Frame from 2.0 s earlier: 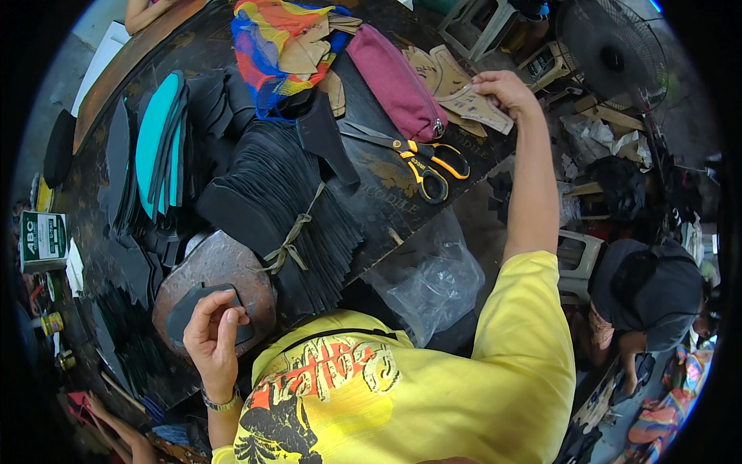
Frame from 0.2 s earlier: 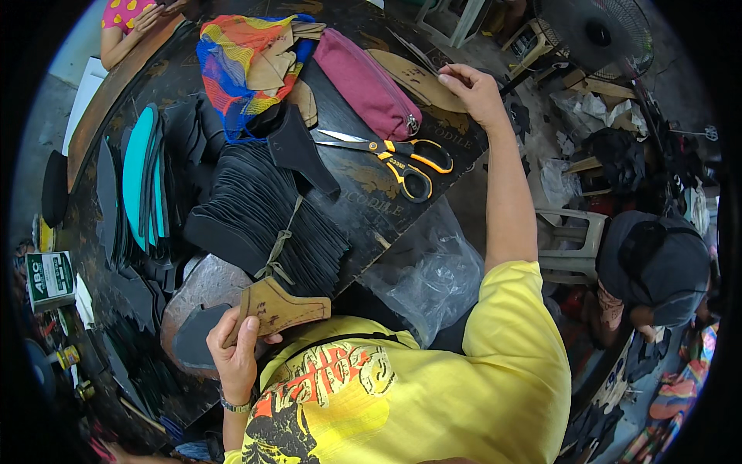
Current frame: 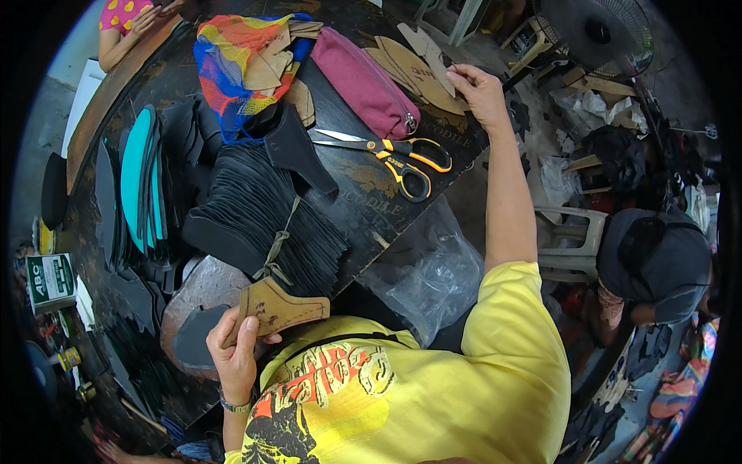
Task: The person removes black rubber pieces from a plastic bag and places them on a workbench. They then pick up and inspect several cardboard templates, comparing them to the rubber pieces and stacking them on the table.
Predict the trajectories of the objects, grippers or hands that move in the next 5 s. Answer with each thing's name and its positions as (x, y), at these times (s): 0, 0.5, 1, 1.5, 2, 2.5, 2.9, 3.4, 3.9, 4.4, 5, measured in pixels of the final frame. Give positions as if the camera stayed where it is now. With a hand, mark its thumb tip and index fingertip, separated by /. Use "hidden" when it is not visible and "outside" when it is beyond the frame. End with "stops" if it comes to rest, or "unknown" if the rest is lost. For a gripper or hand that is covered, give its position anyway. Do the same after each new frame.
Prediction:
brown cardboard template with pale spotted back: (275, 307) (276, 306) (276, 305) (278, 306) (278, 304) (283, 304) (288, 306) (325, 335) (274, 369) (233, 315) (233, 323)
tan Y-shaped cardboard template: (435, 60) (448, 66) (421, 79) (429, 80) (446, 68) (457, 65) (440, 85) (428, 89) hidden hidden hidden
tan cardboard template with purple writing: (413, 39) (417, 42) (398, 61) (398, 61) (398, 61) (398, 61) (398, 61) hidden hidden hidden hidden
thin brown marking pen: hidden hidden hidden hidden hidden hidden hidden hidden hidden (231, 279) (225, 248)
left hand: (249, 317)/(258, 303) (252, 315)/(259, 302) (252, 315)/(258, 302) (254, 315)/(261, 303) (254, 314)/(262, 302) (260, 316)/(267, 302) (278, 325)/(273, 306) (305, 350)/(301, 340) (286, 373)/(277, 361) (219, 362)/(194, 348) (220, 362)/(202, 351)
right hand: (448, 75)/(447, 71) (463, 76)/(464, 69) (444, 103)/(449, 93) (445, 98)/(449, 78) (478, 79)/(479, 72) (489, 83)/(491, 76) (483, 80)/(482, 74) (503, 77)/(495, 73) (270, 374)/(253, 372) (231, 297)/(222, 285) (235, 299)/(227, 286)

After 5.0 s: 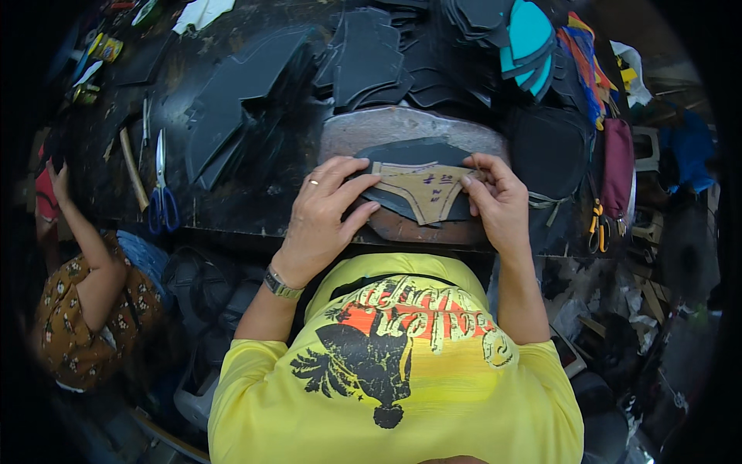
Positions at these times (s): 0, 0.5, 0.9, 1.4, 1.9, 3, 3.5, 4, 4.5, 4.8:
brown cardboard template with pale spotted back: (424, 189) (495, 137) (452, 156) (422, 185) (416, 185) (396, 170) (396, 170) (400, 174) (436, 164) (458, 159)
black rubber piece with green back: hidden hidden hidden hidden hidden (627, 163) (430, 191) (335, 156) (338, 165) (333, 172)
thin brown marking pen: (536, 157) (563, 146) (527, 143) (476, 173) hidden hidden hidden (413, 180) (450, 208) hidden
left hand: (371, 206)/(372, 177) (364, 206)/(366, 180) (371, 198)/(373, 172) (374, 206)/(381, 185) (376, 198)/(380, 180) (402, 210)/(402, 189) (403, 178)/(414, 173) (297, 162)/(315, 146) (298, 166)/(326, 137) (291, 170)/(320, 142)
right hand: (464, 179)/(464, 163) (538, 153)/(539, 142) (502, 161)/(502, 146) (460, 174)/(461, 159) (451, 179)/(456, 159) (625, 202)/(632, 195) (494, 191)/(496, 161) (418, 203)/(421, 161) (471, 199)/(447, 152) (494, 155)/(502, 124)

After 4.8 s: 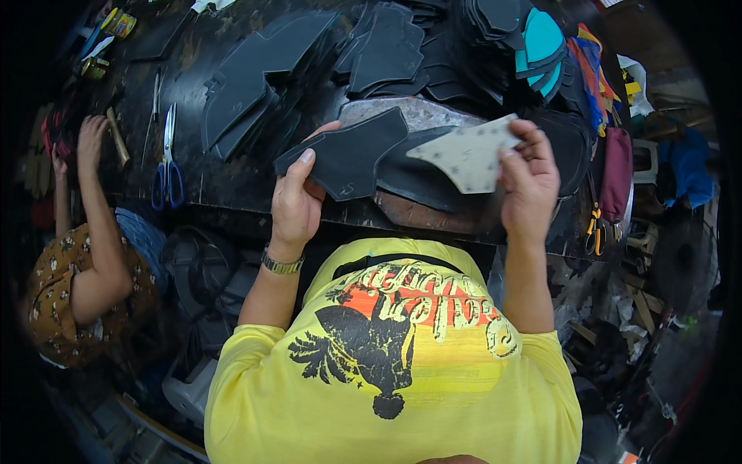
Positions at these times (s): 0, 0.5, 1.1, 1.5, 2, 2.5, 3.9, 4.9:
brown cardboard template with pale spotted back: (467, 153) (443, 174) (433, 170) (431, 168) (427, 172) (428, 165) (434, 168) (428, 162)
black rubber piece with green back: (348, 154) (381, 162) (595, 173) (589, 175) (589, 175) (589, 175) (589, 175) hidden
thin brown marking pen: hidden hidden hidden hidden hidden hidden (481, 153) (490, 140)
left hand: (307, 149)/(336, 125) (343, 151)/(374, 132) (387, 190)/(396, 168) (382, 169)/(390, 155) (383, 162)/(394, 151) (417, 211)/(430, 184) (435, 233)/(452, 197) (444, 241)/(454, 191)
right hand: (503, 150)/(512, 122) (472, 170)/(473, 145) (608, 188)/(624, 186) (502, 182)/(508, 149) (461, 185)/(470, 160) (471, 172)/(472, 151) (482, 169)/(469, 146) (497, 142)/(487, 129)

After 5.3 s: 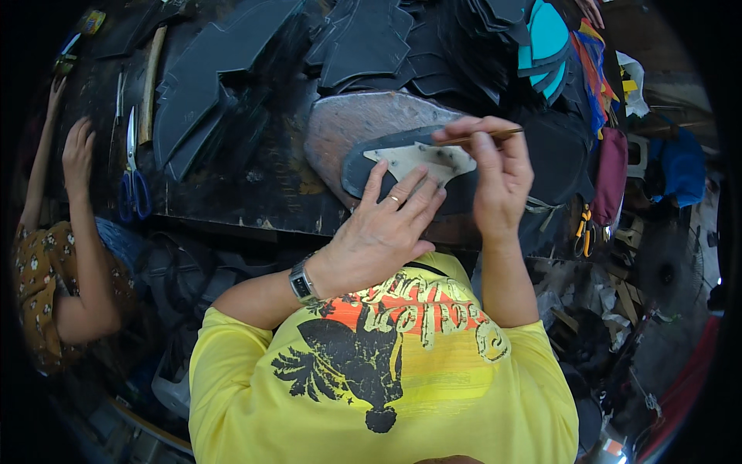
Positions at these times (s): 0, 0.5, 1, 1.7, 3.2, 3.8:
brown cardboard template with pale spotted back: (420, 161) (424, 168) (425, 168) (394, 158) (390, 160) (414, 165)
thin brown marking pen: (478, 137) (473, 162) (471, 164) (445, 146) (413, 145) (452, 141)
left hand: (430, 245)/(439, 194) (386, 201)/(414, 173) (400, 216)/(422, 186) (417, 245)/(434, 187) (422, 246)/(437, 197) (422, 243)/(432, 186)
right hand: (480, 137)/(469, 128) (463, 179)/(465, 147) (462, 180)/(467, 152) (452, 149)/(444, 136) (415, 148)/(409, 139) (454, 143)/(445, 135)

